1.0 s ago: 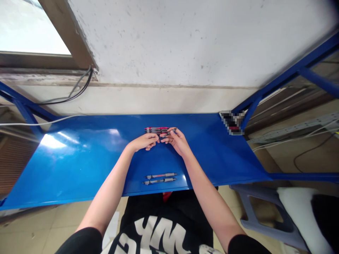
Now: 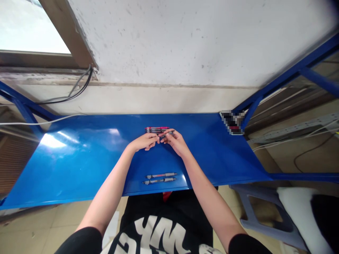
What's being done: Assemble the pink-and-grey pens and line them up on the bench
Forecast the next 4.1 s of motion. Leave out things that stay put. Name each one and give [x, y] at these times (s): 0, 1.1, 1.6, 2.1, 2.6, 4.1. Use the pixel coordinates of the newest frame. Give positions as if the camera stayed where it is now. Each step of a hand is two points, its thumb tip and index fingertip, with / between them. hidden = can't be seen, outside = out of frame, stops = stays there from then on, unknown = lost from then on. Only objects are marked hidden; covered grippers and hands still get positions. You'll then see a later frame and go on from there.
left hand: [161, 138]/[158, 143] [159, 138]/[158, 140] [158, 136]/[157, 139] [158, 136]/[157, 138] [158, 137]/[156, 138] [159, 136]/[155, 137]
right hand: [166, 134]/[165, 133] [170, 131]/[170, 131] [172, 130]/[171, 130] [170, 131]/[170, 131] stops

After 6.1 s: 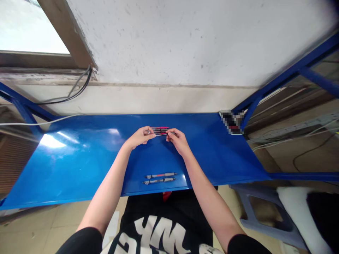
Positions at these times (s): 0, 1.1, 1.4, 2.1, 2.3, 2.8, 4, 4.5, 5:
left hand: [157, 135]/[153, 135] [153, 134]/[157, 134] [153, 134]/[157, 134] [155, 138]/[157, 137] [155, 139]/[157, 137] [156, 139]/[157, 137] [156, 138]/[157, 138] [155, 133]/[156, 136] [148, 121]/[153, 129]
right hand: [168, 133]/[167, 133] [170, 130]/[170, 138] [166, 134]/[167, 133] [164, 137]/[164, 134] [164, 137]/[164, 134] [163, 138]/[163, 134] [164, 136]/[164, 140] stops

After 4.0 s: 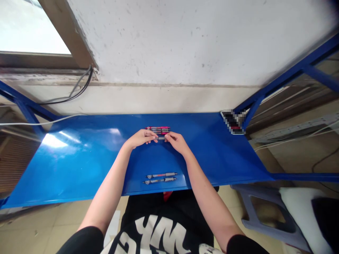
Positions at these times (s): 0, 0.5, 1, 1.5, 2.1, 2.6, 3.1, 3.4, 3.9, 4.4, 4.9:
left hand: [157, 138]/[158, 138] [156, 133]/[156, 136] [148, 121]/[154, 129] [143, 119]/[148, 129] [142, 119]/[148, 129] [143, 120]/[148, 129] [142, 120]/[148, 129] [143, 120]/[148, 129] [144, 120]/[148, 129] stops
right hand: [165, 135]/[165, 140] [167, 132]/[166, 139] [166, 134]/[166, 138] [163, 137]/[165, 135] stops

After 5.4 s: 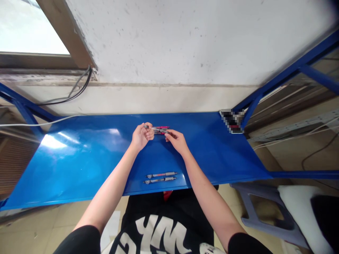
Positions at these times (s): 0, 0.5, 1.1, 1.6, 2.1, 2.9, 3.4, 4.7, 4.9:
left hand: [145, 121]/[148, 129] [144, 120]/[148, 127] [144, 120]/[148, 128] [145, 120]/[148, 129] [151, 123]/[152, 127] [148, 137]/[145, 136] stops
right hand: [164, 134]/[163, 133] [164, 134]/[164, 132] [165, 134]/[163, 131] [165, 133]/[164, 132] [167, 132]/[166, 131] [168, 135]/[166, 134] [168, 136]/[168, 136] [151, 175]/[149, 167] [155, 175]/[153, 172]

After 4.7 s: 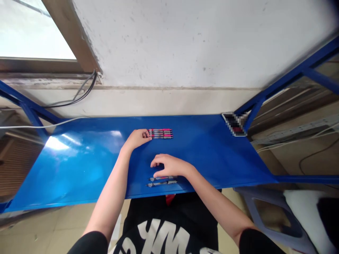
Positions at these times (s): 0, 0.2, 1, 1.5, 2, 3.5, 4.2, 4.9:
grey pen with pink refill: [164, 178] [161, 178] [166, 146] [169, 130] [175, 126] [170, 125] [174, 124] [170, 127]
left hand: [151, 139]/[148, 139] [151, 138]/[148, 139] [150, 139]/[148, 138] [148, 138]/[148, 138] [150, 137]/[150, 132] [154, 140]/[155, 130] stops
right hand: [153, 178]/[151, 170] [158, 178]/[155, 174] [168, 149]/[168, 149] [173, 131]/[172, 131] [178, 128]/[177, 127] [172, 130]/[169, 127] [176, 128]/[173, 126] [175, 128]/[174, 130]

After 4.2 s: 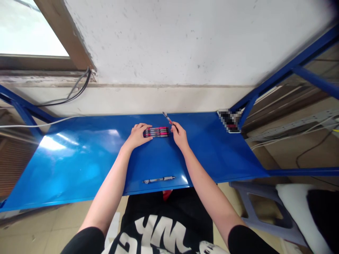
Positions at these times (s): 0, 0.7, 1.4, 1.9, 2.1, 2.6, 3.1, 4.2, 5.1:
grey pen with pink refill: [171, 121] [167, 125] [163, 130] stops
left hand: [151, 137]/[152, 127] [151, 137]/[152, 128] [153, 132]/[153, 122] [155, 132]/[156, 132] [154, 131]/[154, 135] [152, 129]/[151, 136] [152, 128]/[148, 139] [152, 128]/[148, 140] [158, 136]/[158, 132]
right hand: [172, 126]/[169, 124] [171, 125]/[171, 127] [169, 128]/[168, 130] [167, 128]/[168, 133] [167, 130]/[167, 132] [167, 129]/[166, 129] [166, 130]/[166, 131] [165, 131]/[165, 133] [169, 130]/[167, 129]

